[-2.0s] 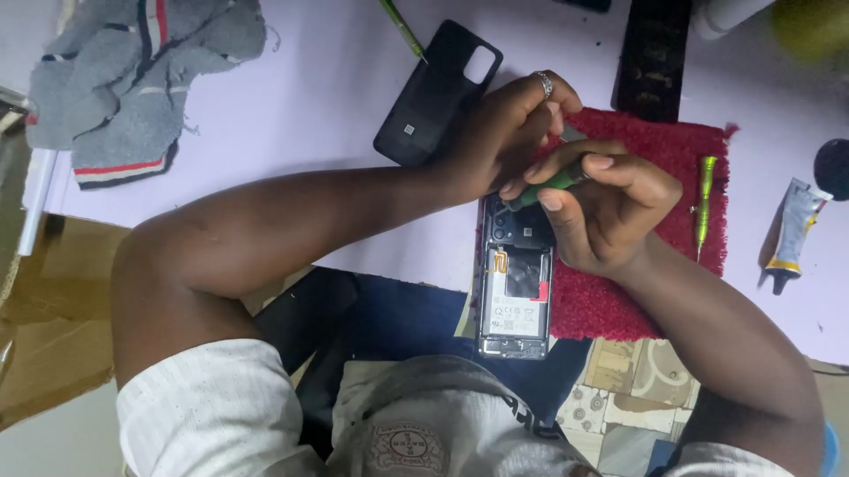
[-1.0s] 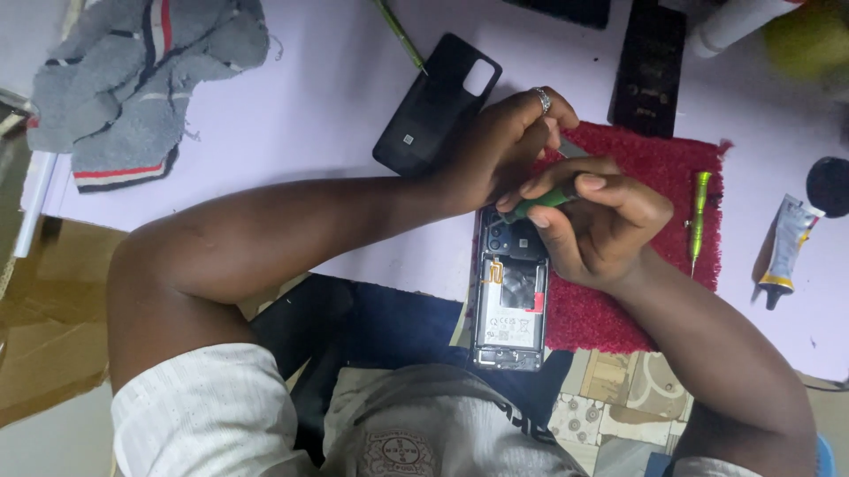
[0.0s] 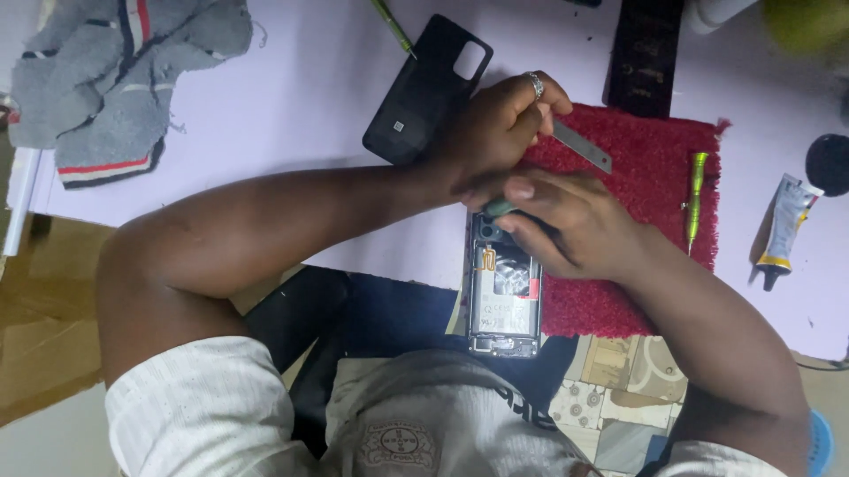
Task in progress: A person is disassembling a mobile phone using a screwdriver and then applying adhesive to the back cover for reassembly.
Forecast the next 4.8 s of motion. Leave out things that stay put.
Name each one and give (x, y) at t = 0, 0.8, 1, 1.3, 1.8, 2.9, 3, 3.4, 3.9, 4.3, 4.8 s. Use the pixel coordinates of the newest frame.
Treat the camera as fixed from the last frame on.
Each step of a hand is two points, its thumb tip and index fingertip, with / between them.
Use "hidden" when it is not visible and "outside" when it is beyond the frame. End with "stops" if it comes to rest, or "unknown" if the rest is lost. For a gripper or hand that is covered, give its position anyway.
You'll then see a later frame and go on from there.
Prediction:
green-handled screwdriver: (500, 207) (510, 206) (510, 205) (504, 205) (511, 191) (528, 169) (739, 119) (719, 72) (674, 90) (654, 92) (649, 97)
opened phone with exposed battery: (505, 280) (507, 279) (507, 280) (508, 279) (510, 277) (513, 271) (512, 276) (498, 265) (491, 266) (500, 268) (503, 270)
left hand: (539, 104)/(567, 113) (539, 109)/(570, 121) (543, 106)/(569, 120) (540, 115)/(573, 120) (543, 113)/(573, 117) (571, 113)/(597, 102) (564, 138)/(582, 150) (542, 354)/(575, 328) (518, 381)/(519, 327) (561, 333)/(556, 312) (549, 370)/(570, 345)
right hand: (498, 223)/(489, 187) (487, 230)/(526, 186) (501, 230)/(521, 179) (483, 229)/(500, 193) (500, 212)/(518, 167) (516, 207)/(533, 142) (683, 135)/outside (673, 99)/(727, 63) (631, 125)/(723, 24) (617, 127)/(692, 31) (611, 134)/(685, 38)

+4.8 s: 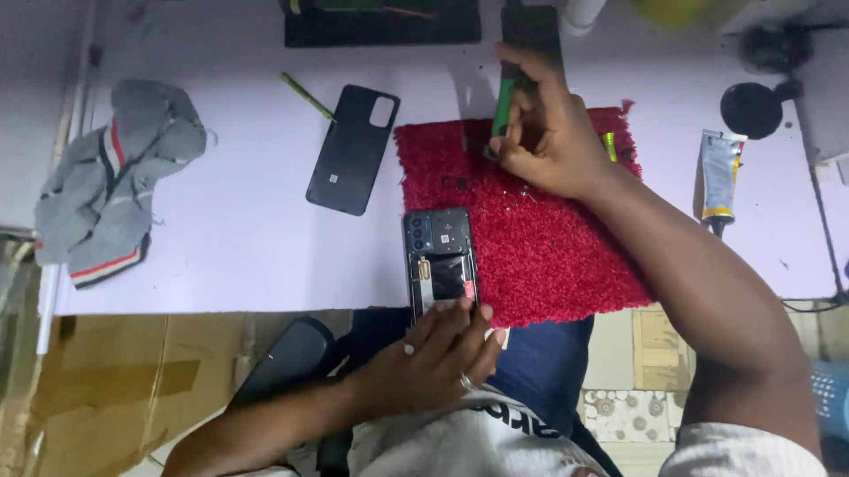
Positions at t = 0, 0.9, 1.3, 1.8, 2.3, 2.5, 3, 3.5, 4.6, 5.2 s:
green-handled screwdriver: (503, 106) (506, 108) (491, 125) (487, 127) (509, 131) (497, 157) (487, 180) (483, 182) (498, 157) (492, 164)
opened phone with exposed battery: (443, 281) (427, 258) (427, 258) (428, 267) (425, 263) stops
left hand: (492, 362)/(499, 333) (425, 309)/(430, 246) (426, 310)/(434, 246) (419, 310)/(441, 275) (416, 288)/(419, 265) (441, 268)/(427, 216) (424, 238)/(423, 221) (425, 245)/(424, 235) (486, 321)/(470, 257) (483, 315)/(470, 255)
right hand: (490, 143)/(505, 56) (495, 139)/(508, 55) (483, 159)/(486, 74) (483, 159)/(481, 80) (495, 162)/(537, 75) (485, 186)/(529, 103) (477, 206)/(526, 133) (472, 212)/(515, 138) (491, 185)/(499, 115) (486, 191)/(485, 122)

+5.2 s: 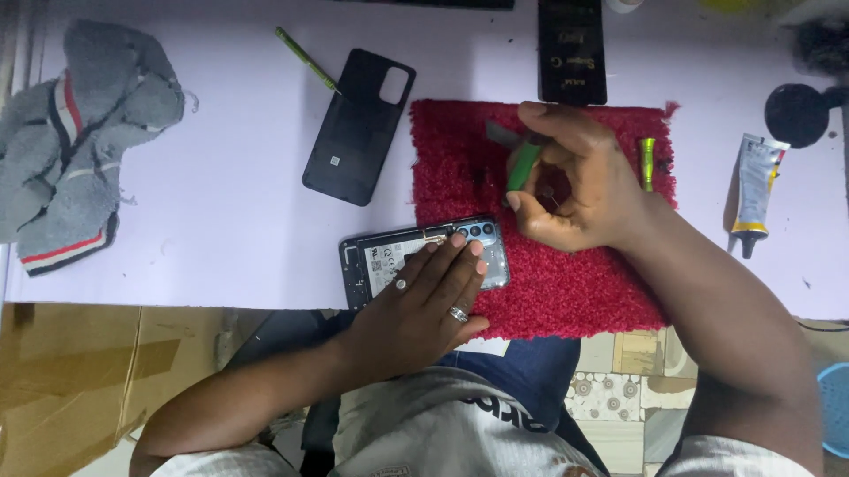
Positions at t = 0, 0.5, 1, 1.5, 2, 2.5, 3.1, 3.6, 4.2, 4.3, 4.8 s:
green-handled screwdriver: (523, 166) (527, 195) (539, 199) (531, 213) (535, 206) (543, 194) (555, 184) (668, 151) (656, 155) stops
left hand: (492, 325)/(485, 263) (492, 323)/(485, 265) (488, 320)/(481, 268) (488, 316)/(485, 264) (489, 315)/(485, 268) (485, 313)/(483, 264) (478, 315)/(480, 267) (471, 324)/(479, 273) stops
right hand: (512, 195)/(522, 116) (527, 219)/(508, 151) (518, 239)/(519, 181) (532, 251)/(513, 197) (510, 235)/(528, 199) (527, 234)/(531, 168) (538, 218)/(533, 152) (621, 159)/(722, 116) (612, 165)/(697, 122) (604, 173)/(686, 126) (611, 162)/(694, 123)

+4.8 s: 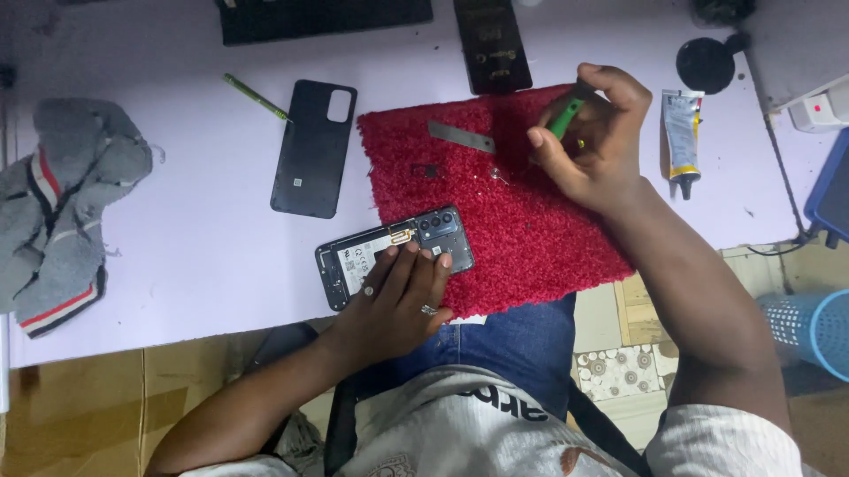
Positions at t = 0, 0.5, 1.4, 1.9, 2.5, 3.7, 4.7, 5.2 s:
green-handled screwdriver: (562, 121) (550, 122) (558, 119) (519, 133) (496, 142) (498, 142) (503, 145) (505, 155)
left hand: (454, 310)/(447, 258) (453, 310)/(446, 258) (456, 304)/(445, 253) (457, 300)/(445, 254) (452, 299)/(448, 253) (453, 299)/(448, 254) (454, 301)/(447, 252) (457, 280)/(443, 250)
right hand: (532, 132)/(583, 83) (520, 143)/(571, 87) (532, 137)/(588, 61) (504, 146)/(553, 64) (480, 161)/(514, 81) (483, 163)/(518, 81) (490, 168)/(524, 85) (490, 178)/(529, 94)

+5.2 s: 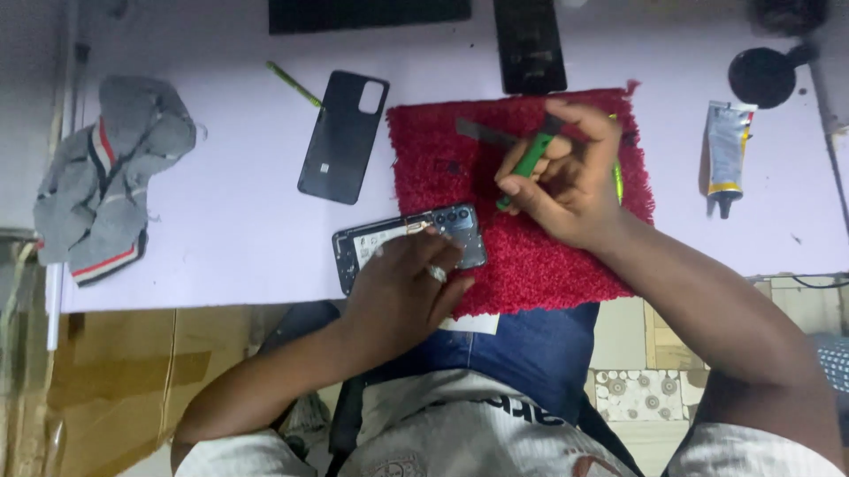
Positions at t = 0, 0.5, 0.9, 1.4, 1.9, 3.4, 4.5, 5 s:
green-handled screwdriver: (528, 160) (537, 178) (531, 191) (533, 191) (525, 196) (529, 185) hidden (485, 220)
left hand: (469, 282)/(459, 250) (467, 254)/(466, 232) (462, 251)/(466, 247) (460, 254)/(466, 246) (465, 256)/(467, 247) (467, 263)/(463, 263) (486, 278)/(461, 253) (489, 286)/(467, 248)
right hand: (512, 183)/(558, 100) (517, 197)/(581, 126) (511, 211)/(570, 141) (512, 211)/(568, 155) (506, 217)/(563, 161) (512, 200)/(565, 157) (467, 246)/(474, 218) (480, 253)/(491, 223)

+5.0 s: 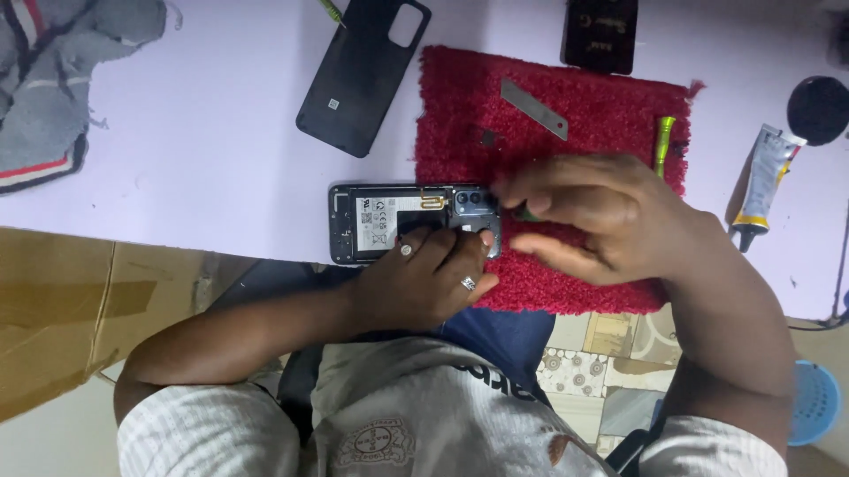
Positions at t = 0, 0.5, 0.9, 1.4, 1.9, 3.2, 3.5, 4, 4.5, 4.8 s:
green-handled screwdriver: (527, 212) (545, 202) (555, 186) (532, 203) (549, 177) (599, 110) (566, 154) (552, 156) (553, 162) (536, 210)
left hand: (501, 279)/(491, 235) (503, 267)/(480, 250) (496, 267)/(479, 242) (497, 280)/(483, 247) (490, 305)/(487, 267) (473, 278)/(476, 269) (471, 281)/(471, 271) (465, 291)/(471, 270) (466, 291)/(469, 270) (461, 307)/(473, 269)
right hand: (512, 249)/(532, 217) (548, 214)/(512, 188) (529, 213)/(546, 162) (537, 218)/(505, 198) (526, 225)/(526, 149) (566, 137)/(620, 32) (534, 188)/(591, 92) (526, 188)/(573, 98) (523, 193)/(570, 105) (502, 228)/(531, 173)

